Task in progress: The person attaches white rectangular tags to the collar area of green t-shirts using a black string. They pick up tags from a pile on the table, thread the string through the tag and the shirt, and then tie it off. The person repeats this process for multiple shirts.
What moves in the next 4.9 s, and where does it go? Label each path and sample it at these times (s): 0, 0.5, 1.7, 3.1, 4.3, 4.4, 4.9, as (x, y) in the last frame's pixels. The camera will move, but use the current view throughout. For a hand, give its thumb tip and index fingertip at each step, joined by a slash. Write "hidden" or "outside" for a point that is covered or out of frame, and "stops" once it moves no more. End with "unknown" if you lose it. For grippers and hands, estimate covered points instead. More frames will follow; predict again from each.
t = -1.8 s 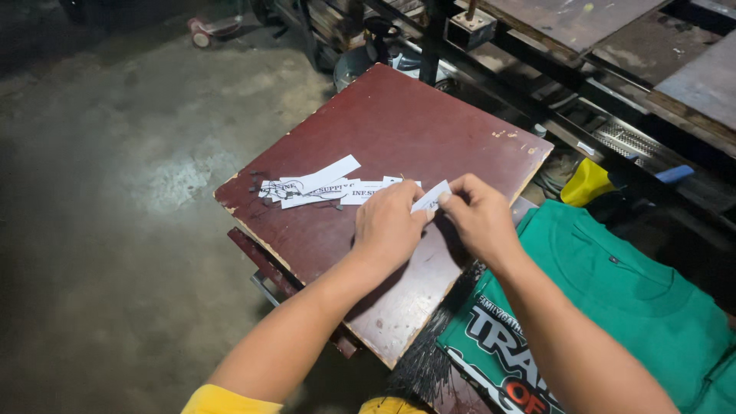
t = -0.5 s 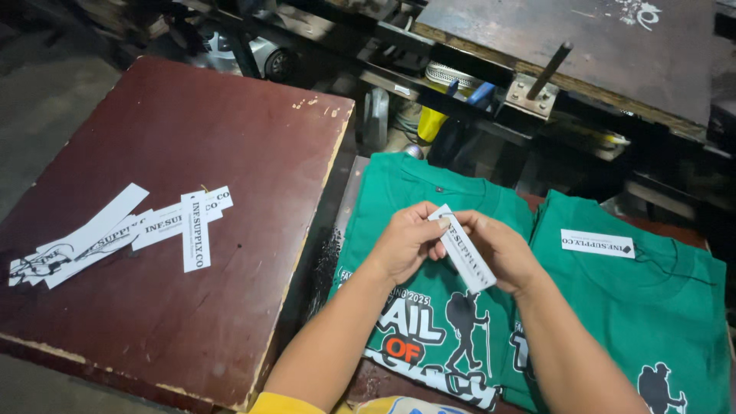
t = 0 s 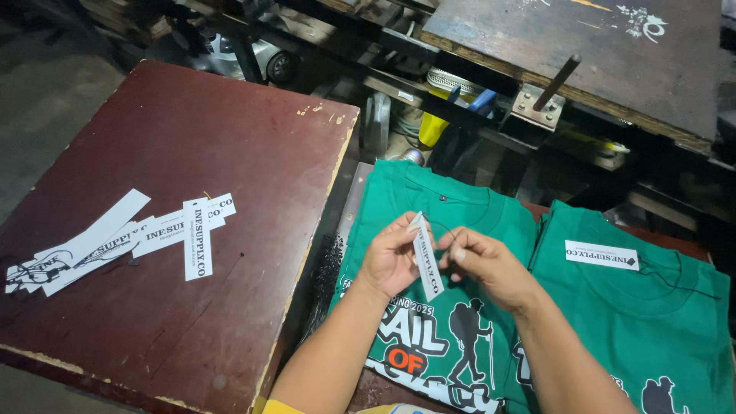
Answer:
white hang tag with black string: (425, 256) (429, 273) (438, 334) (102, 264) hidden hidden (97, 263)
white hang tag: (197, 239) (197, 239) (197, 239) (197, 239) (234, 218) (251, 214) (256, 207)
white hang tag with black string: (202, 215) (202, 215) (202, 215) (208, 206) (230, 189) (245, 184) (251, 181)
loose pile of white tags: (83, 248) (83, 248) (83, 248) (83, 248) (52, 258) (54, 258) (62, 251)
left hand: (419, 226)/(421, 224) (429, 240)/(434, 238) (442, 300)/(457, 287) (86, 194)/(92, 186) (147, 245)/(144, 212) (155, 241)/(150, 206) (177, 223)/(147, 206)
right hand: (451, 252)/(453, 258) (456, 241)/(438, 233) (452, 266)/(446, 249) (230, 228)/(207, 202) (263, 216)/(243, 203) (269, 210)/(261, 196) (278, 204)/(270, 189)

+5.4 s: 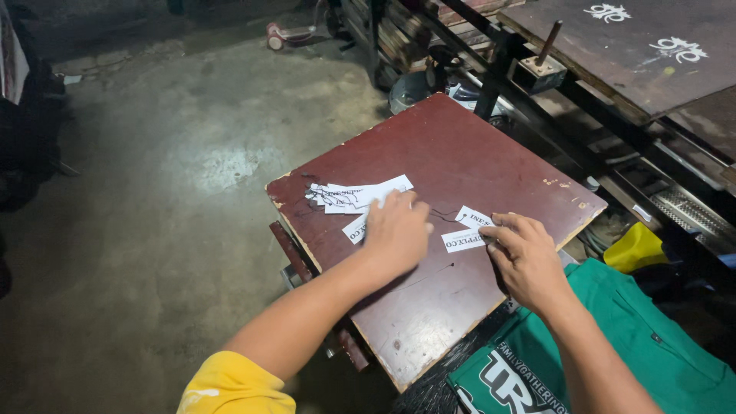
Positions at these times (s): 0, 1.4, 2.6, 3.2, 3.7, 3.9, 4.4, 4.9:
white hang tag: (469, 239) (472, 239) (472, 239) (474, 241) (478, 244) (478, 245) (475, 233) (447, 214)
white hang tag with black string: (478, 221) (483, 223) (484, 223) (489, 225) (498, 230) (509, 236) (476, 225) (447, 211)
loose pile of white tags: (357, 195) (376, 176) (361, 183) (352, 194) (346, 198) stops
left hand: (428, 226)/(423, 213) (356, 176)/(364, 168) (332, 168)/(337, 171) (313, 172)/(320, 160) (426, 219)/(430, 216) (418, 213)/(417, 218) (446, 239)/(446, 237) (447, 241)/(445, 218)
right hand: (488, 247)/(481, 233) (497, 257)/(492, 235) (497, 256)/(491, 237) (516, 248)/(515, 233) (528, 261)/(526, 246) (549, 267)/(543, 248) (592, 298)/(587, 278) (618, 347)/(615, 327)

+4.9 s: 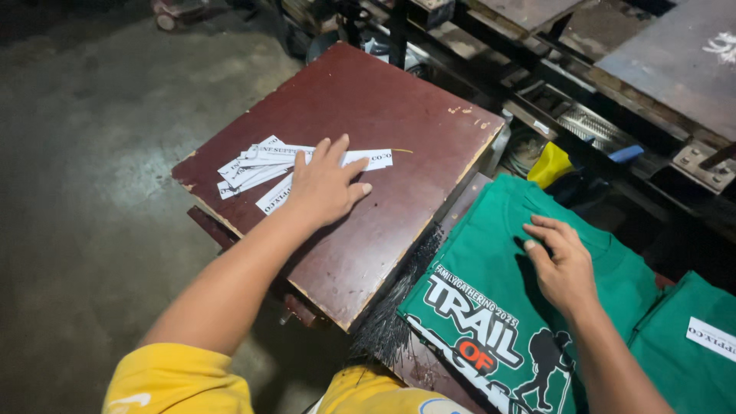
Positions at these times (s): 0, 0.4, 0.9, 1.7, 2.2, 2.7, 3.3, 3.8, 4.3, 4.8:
white hang tag: (363, 160) (363, 161) (332, 156) hidden hidden hidden hidden hidden hidden hidden
white hang tag with black string: (363, 158) (363, 158) (333, 153) hidden hidden hidden hidden hidden hidden hidden
loose pile of white tags: (262, 163) (262, 163) (246, 168) (270, 166) stops
left hand: (367, 185)/(363, 164) (371, 181)/(368, 149) (338, 156)/(302, 128) (381, 158)/(378, 139) (518, 214)/(516, 204) (572, 250)/(566, 231) (508, 234)/(518, 214) (505, 251)/(517, 230) (529, 284)/(519, 252) (538, 289)/(539, 249)
right hand: (530, 244)/(525, 228) (523, 248)/(519, 234) (522, 249)/(519, 236) (528, 240)/(523, 227) (512, 224)/(509, 206) (577, 259)/(580, 246) (581, 261)/(583, 247) (579, 264)/(581, 250) stops

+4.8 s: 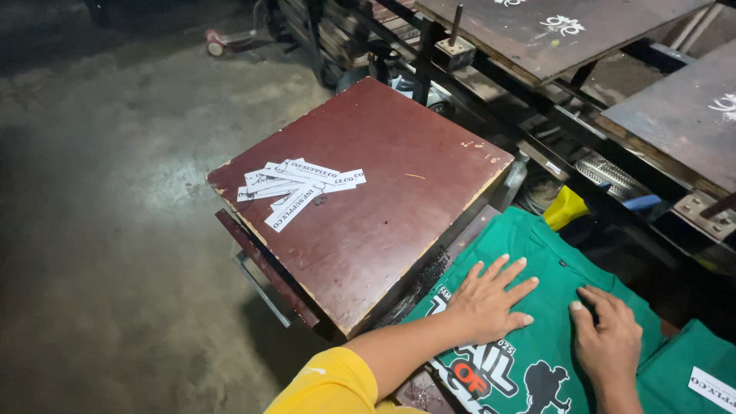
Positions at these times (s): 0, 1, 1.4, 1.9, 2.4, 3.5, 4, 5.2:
bundle of white tags with black strings: hidden (332, 206) (332, 206) (332, 206) (336, 200) (459, 169) (453, 174) (449, 173)
left hand: (531, 318)/(536, 280) (532, 319)/(535, 280) (531, 319)/(533, 279) (437, 256)/(438, 253) (314, 217)/(320, 214) (457, 175)/(457, 170) (426, 154)/(423, 148) (426, 126)/(427, 131)
right hand: (577, 305)/(578, 290) (577, 307)/(579, 293) (573, 302)/(574, 288) (576, 303)/(576, 289) (575, 302)/(576, 289) (531, 272)/(530, 250) (535, 278)/(537, 259) (537, 276)/(539, 260)

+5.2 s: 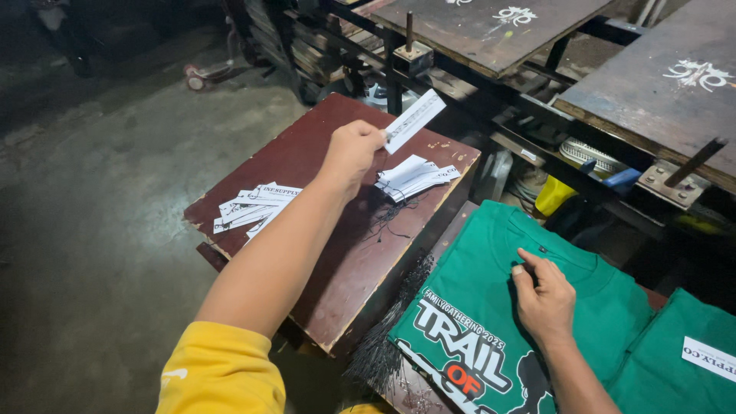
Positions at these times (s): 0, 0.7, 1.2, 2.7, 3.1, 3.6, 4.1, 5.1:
white hang tag with black string: (414, 121) (576, 161) (485, 236) (487, 242) (486, 238) stops
left hand: (384, 138)/(386, 142) (518, 192)/(523, 197) (473, 256)/(473, 255) (548, 303)/(540, 295) (536, 274)/(533, 277) (534, 232)/(531, 233) (541, 245)/(538, 243) (541, 243)/(537, 244)
right hand: (518, 268)/(519, 252) (485, 265)/(512, 216) (587, 332)/(575, 328) (553, 299)/(551, 314) (559, 285)/(549, 288) (545, 263)/(547, 258) (557, 248)/(559, 253) (551, 251)/(551, 251)

